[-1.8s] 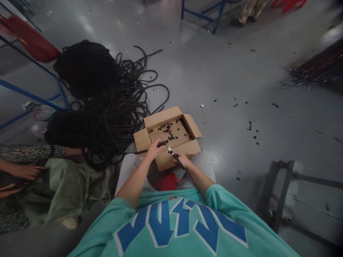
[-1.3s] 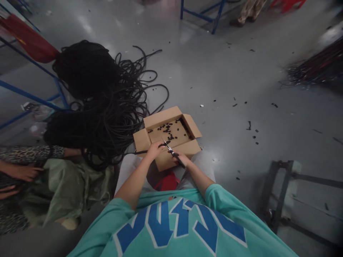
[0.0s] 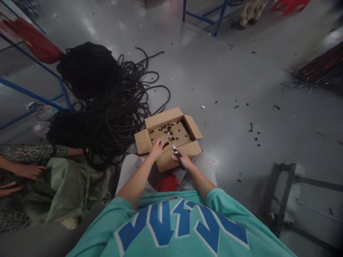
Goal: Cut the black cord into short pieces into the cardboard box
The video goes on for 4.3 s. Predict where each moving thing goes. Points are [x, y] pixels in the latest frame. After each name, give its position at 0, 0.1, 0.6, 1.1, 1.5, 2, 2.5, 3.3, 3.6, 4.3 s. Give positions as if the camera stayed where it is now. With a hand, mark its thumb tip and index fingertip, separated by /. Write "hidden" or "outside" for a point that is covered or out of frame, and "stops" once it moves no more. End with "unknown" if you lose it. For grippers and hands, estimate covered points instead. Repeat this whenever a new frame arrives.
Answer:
black-handled scissors: [175, 148] [179, 147] [186, 144] [178, 162] [176, 160] [174, 159] [174, 156] [174, 151] [175, 151] [173, 153]
black cord: [161, 143] [168, 149] [170, 147] [161, 146] [162, 150] [162, 149] [162, 145] [163, 143] [162, 142] [161, 145]
left hand: [164, 142]/[164, 144] [169, 145]/[168, 147] [170, 149]/[171, 153] [163, 148]/[165, 152] [166, 153]/[168, 156] [165, 150]/[164, 154] [165, 147]/[165, 147] [166, 145]/[166, 145] [164, 145]/[165, 142] [166, 148]/[165, 147]
right hand: [172, 156]/[172, 148] [174, 152]/[175, 144] [181, 147]/[180, 143] [176, 174]/[173, 162] [176, 172]/[171, 159] [173, 169]/[169, 158] [175, 166]/[170, 157] [172, 158]/[170, 151] [173, 157]/[172, 151] [173, 164]/[170, 153]

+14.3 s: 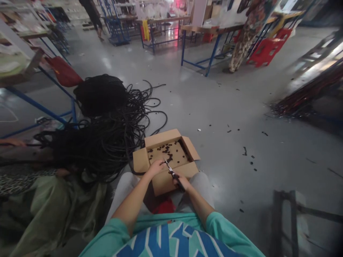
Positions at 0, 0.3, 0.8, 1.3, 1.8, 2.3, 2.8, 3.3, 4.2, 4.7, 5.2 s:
left hand: [166, 164]/[165, 167] [166, 165]/[164, 169] [166, 165]/[165, 167] [167, 165]/[166, 167] [166, 166]/[166, 165] [167, 166]/[166, 166] [167, 166]/[167, 164] [166, 162]/[167, 160] [168, 166]/[167, 166] stops

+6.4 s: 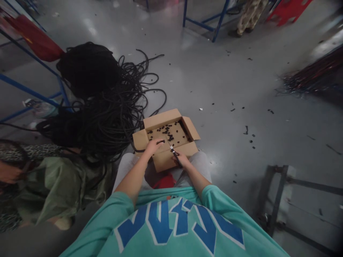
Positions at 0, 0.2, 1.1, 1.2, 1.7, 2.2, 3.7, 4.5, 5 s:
black-handled scissors: [173, 151] [173, 150] [172, 153] [171, 152] [171, 153] [174, 151] [183, 171] [179, 173] [179, 171]
black cord: [160, 142] [159, 140] [161, 145] [161, 145] [160, 144] [159, 143] [171, 156] [165, 159] [164, 159]
left hand: [163, 143]/[164, 141] [161, 141]/[163, 140] [165, 146]/[164, 146] [165, 146]/[164, 146] [163, 145]/[163, 146] [162, 145]/[162, 144] [174, 159]/[172, 156] [170, 161]/[171, 158] [169, 162]/[171, 160]
right hand: [172, 158]/[170, 151] [173, 159]/[170, 149] [171, 161]/[168, 152] [171, 161]/[168, 152] [171, 161]/[167, 153] [172, 158]/[170, 150] [180, 182]/[178, 167] [174, 184]/[175, 165] [175, 183]/[175, 163]

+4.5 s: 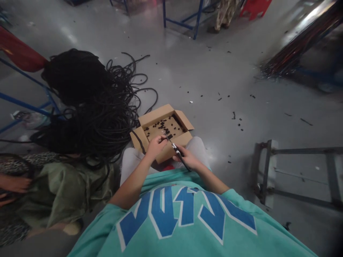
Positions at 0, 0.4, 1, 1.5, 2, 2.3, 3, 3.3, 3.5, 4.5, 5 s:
black-handled scissors: [176, 149] [176, 147] [172, 143] [170, 140] [169, 138] [169, 138] [169, 138] [169, 137] [168, 137] [162, 140] [156, 143]
black cord: [163, 139] [161, 139] [160, 136] [159, 133] [159, 135] [160, 135] [160, 133] [159, 132] [160, 133] [153, 135] [144, 137]
left hand: [167, 140]/[168, 138] [167, 140]/[168, 139] [165, 136]/[165, 136] [164, 132]/[161, 136] [164, 132]/[162, 136] [165, 132]/[162, 136] [163, 134]/[163, 134] [163, 134]/[163, 132] [163, 134]/[162, 133] [155, 135]/[157, 136] [148, 139]/[148, 140]
right hand: [173, 158]/[172, 144] [174, 157]/[172, 143] [172, 151]/[168, 142] [170, 146]/[166, 139] stops

